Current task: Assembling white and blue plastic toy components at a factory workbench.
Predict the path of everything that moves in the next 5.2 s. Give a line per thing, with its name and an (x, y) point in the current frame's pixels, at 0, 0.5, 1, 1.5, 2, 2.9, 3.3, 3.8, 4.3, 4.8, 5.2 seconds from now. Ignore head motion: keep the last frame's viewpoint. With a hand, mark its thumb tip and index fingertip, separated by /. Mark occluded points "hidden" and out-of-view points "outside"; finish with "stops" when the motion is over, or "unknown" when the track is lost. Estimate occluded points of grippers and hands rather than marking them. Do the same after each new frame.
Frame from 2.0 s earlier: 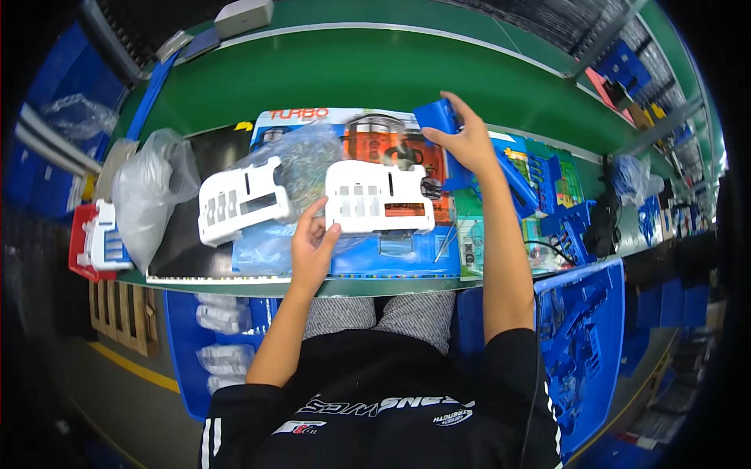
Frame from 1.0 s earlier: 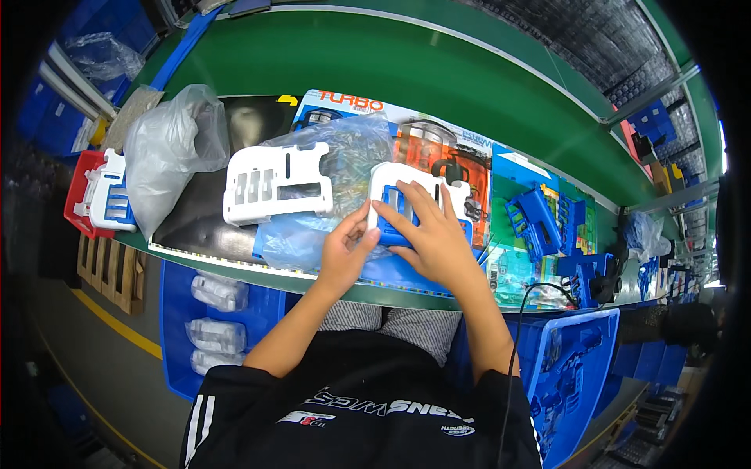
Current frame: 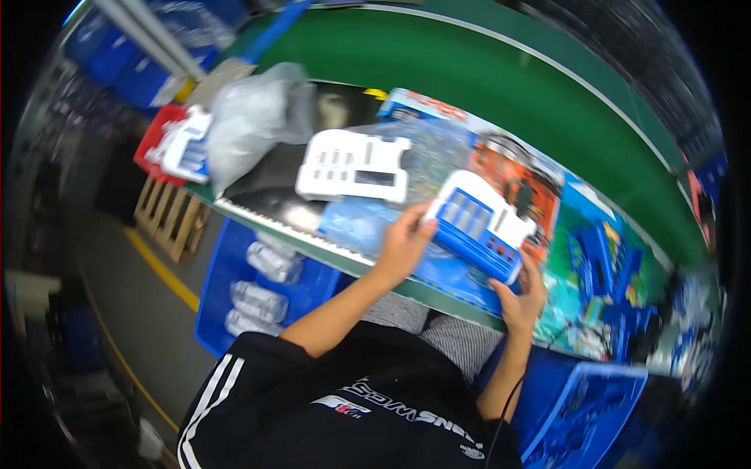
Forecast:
white plastic toy housing: (483, 213) (479, 201) (483, 200) (492, 255) (484, 262) (495, 191) (487, 220) (514, 218) (511, 202) (512, 195) (511, 188)
blue slotted plastic panel: (475, 238) (470, 232) (468, 232) (465, 250) (460, 250) (466, 221) (483, 253) (512, 254) (511, 245) (513, 240) (514, 234)
thin metal tool: (532, 287) (532, 287) (532, 287) (532, 287) (532, 287) (532, 287) (532, 287) (532, 287) (547, 250) (639, 205) (605, 219)
left hand: (434, 223)/(433, 200) (460, 224)/(462, 190) (460, 221)/(470, 197) (482, 237)/(500, 211) (484, 239)/(505, 221) (469, 193)/(446, 151) (445, 276)/(422, 231) (510, 254)/(539, 229) (523, 240)/(538, 211) (527, 232)/(538, 204) (529, 227)/(537, 201)
right hand: (489, 282)/(518, 250) (465, 256)/(491, 198) (459, 250)/(477, 200) (488, 259)/(504, 241) (478, 251)/(512, 202) (572, 291)/(563, 250) (558, 239)/(531, 236) (539, 262)/(545, 285) (556, 236)/(560, 229) (624, 196)/(605, 190) (626, 232)/(595, 227)

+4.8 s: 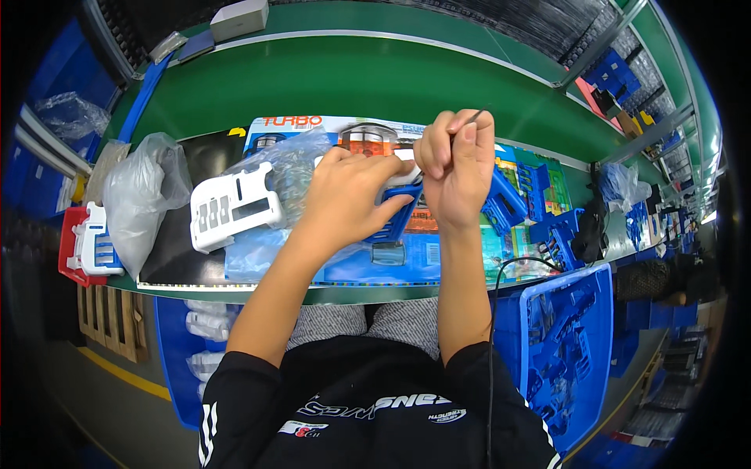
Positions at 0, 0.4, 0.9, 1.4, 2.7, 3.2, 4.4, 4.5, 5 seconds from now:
white plastic toy housing: (375, 174) (374, 168) (377, 170) (371, 178) (380, 193) (392, 182) (393, 178) (377, 173) (378, 89)
blue slotted plastic panel: (393, 213) (393, 207) (398, 208) (416, 196) (390, 226) (403, 219) (403, 213) (405, 173) (379, 72)
thin metal tool: (467, 124) (451, 156) (422, 176) (417, 182) (416, 191) (413, 177) (407, 179) (425, 192) (403, 232)
left hand: (404, 200)/(403, 171) (405, 195)/(401, 169) (408, 196)/(409, 167) (415, 197)/(410, 173) (387, 216)/(371, 193) (384, 208)/(369, 186) (377, 200)/(361, 180) (360, 143)/(346, 145) (338, 70)/(340, 78)
right hand: (476, 125)/(454, 129) (491, 157)/(457, 167) (511, 161)/(471, 173) (495, 167)/(459, 182) (417, 198)/(415, 165) (420, 179)/(414, 179) (408, 194)/(414, 186) (424, 196)/(420, 197) (407, 227)/(410, 214)

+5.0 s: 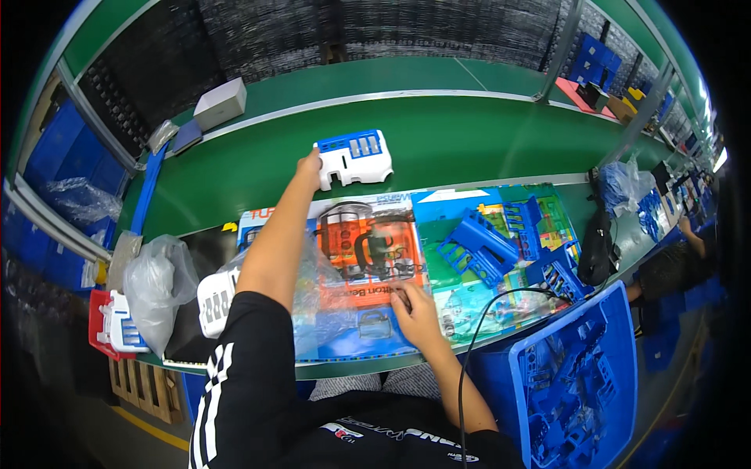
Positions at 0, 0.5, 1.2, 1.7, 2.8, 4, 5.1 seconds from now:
white plastic toy housing: (356, 162) (467, 197) stops
blue slotted plastic panel: (353, 144) (471, 181) stops
white plastic toy housing: (223, 299) (246, 288) (274, 293) (331, 308) (332, 301) (336, 299) (349, 330)
blue slotted plastic panel: (479, 246) (471, 238) (502, 229) (364, 310) (349, 317) (337, 323) (330, 330)
left hand: (320, 146)/(325, 152) (237, 289)/(227, 269) (283, 336)/(273, 317) (324, 329)/(305, 306) (327, 333)/(309, 309) (329, 312)/(322, 290) (344, 312)/(335, 264)
right hand: (394, 297)/(396, 284) (467, 236)/(481, 219) (479, 213)/(502, 202) (361, 342)/(347, 303) (365, 339)/(367, 299) (340, 334)/(334, 292) (347, 327)/(333, 268)

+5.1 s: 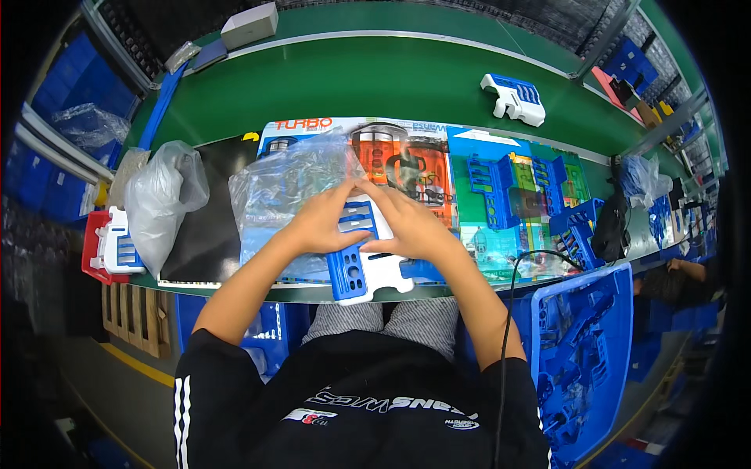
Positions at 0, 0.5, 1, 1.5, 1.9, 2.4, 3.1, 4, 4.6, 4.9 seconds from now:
white plastic toy housing: (378, 249) (377, 251) (369, 254) (368, 256) (370, 253) (338, 194) (386, 240) (374, 194) stops
blue slotted plastic panel: (350, 252) (349, 256) (338, 257) (336, 256) (339, 255) (343, 230) (400, 265) (397, 229) (394, 226) (400, 222)
thin metal tool: hidden hidden hidden hidden hidden hidden hidden (475, 165) (397, 184) (410, 182)
left hand: (366, 235)/(362, 182) (363, 239)/(366, 201) (360, 239)/(366, 206) (358, 240)/(373, 206) (358, 240)/(373, 199) (325, 218)/(298, 196) (393, 302)/(406, 278) (405, 220)/(410, 184) (407, 213)/(401, 188) (412, 216)/(398, 198)
right hand: (368, 251)/(364, 182) (375, 252)/(327, 178) (366, 256)/(327, 181) (367, 255)/(337, 181) (363, 237)/(348, 171) (456, 223)/(419, 187) (452, 196)/(424, 203) (495, 151)/(478, 156) (467, 161)/(436, 183) (462, 174)/(433, 194)

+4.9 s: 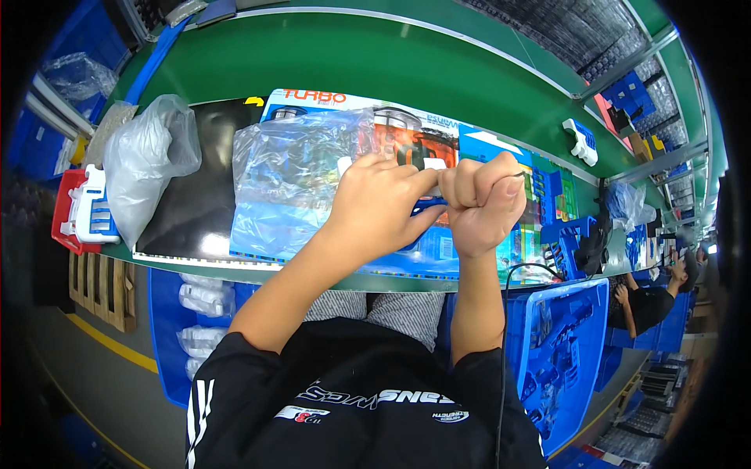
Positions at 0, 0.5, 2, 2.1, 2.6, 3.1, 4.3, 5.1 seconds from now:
white plastic toy housing: (395, 178) (400, 174) (405, 198) (408, 203) (411, 208) (412, 211) (406, 238) (417, 227)
blue slotted plastic panel: (422, 216) (419, 213) (422, 233) (425, 237) (432, 236) (439, 236) (431, 268) (442, 255)
thin metal tool: (469, 183) (447, 192) hidden hidden (441, 206) (434, 209) (434, 224) (439, 224)
left hand: (435, 211)/(424, 191) (438, 203)/(436, 174) (433, 234)/(440, 208) (426, 237)/(437, 210) (415, 241)/(434, 216) (408, 246)/(425, 221) (394, 275)/(381, 238) (414, 265)/(393, 236)
right hand: (520, 185)/(478, 196) (541, 221)/(493, 219) (434, 184)/(428, 184) (432, 185)/(422, 186) (413, 243)/(434, 208) (403, 254)/(432, 214) (429, 262)/(403, 241) (453, 232)/(448, 238)

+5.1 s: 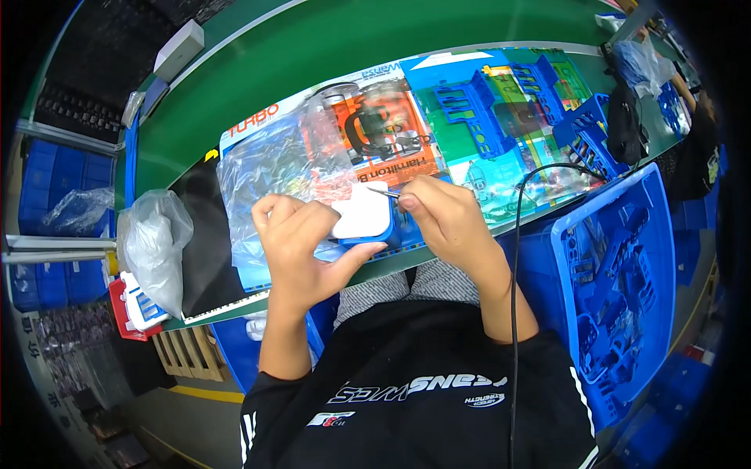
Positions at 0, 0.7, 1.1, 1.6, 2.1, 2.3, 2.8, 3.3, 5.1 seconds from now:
white plastic toy housing: (350, 215) (350, 225) (352, 207) (352, 212) (306, 194) (332, 74) (332, 44) stops
blue slotted plastic panel: (378, 238) (377, 247) (379, 230) (378, 237) (333, 161) (324, 44) (324, 27) (330, 26) (330, 26)
thin metal tool: (387, 193) (389, 196) (398, 184) (396, 190) (437, 166) (445, 169) (438, 182) (457, 174) (407, 179)
white housing in clear bag: hidden hidden hidden hidden hidden hidden hidden (253, 327) (222, 342)
left hand: (378, 249)/(335, 231) (374, 262)/(333, 239) (363, 249)/(333, 225) (356, 250)/(333, 227) (254, 146)/(260, 156) (268, 51)/(284, 56) (293, 39)/(295, 50) (227, 324)/(227, 319) (242, 399)/(225, 358)
right hand: (403, 197)/(409, 202) (378, 277)/(394, 204) (372, 255)/(387, 193) (370, 250)/(393, 190) (424, 174)/(419, 172) (430, 178)/(434, 187) (425, 188)/(431, 193) (443, 180)/(446, 187) (414, 191)/(411, 170)

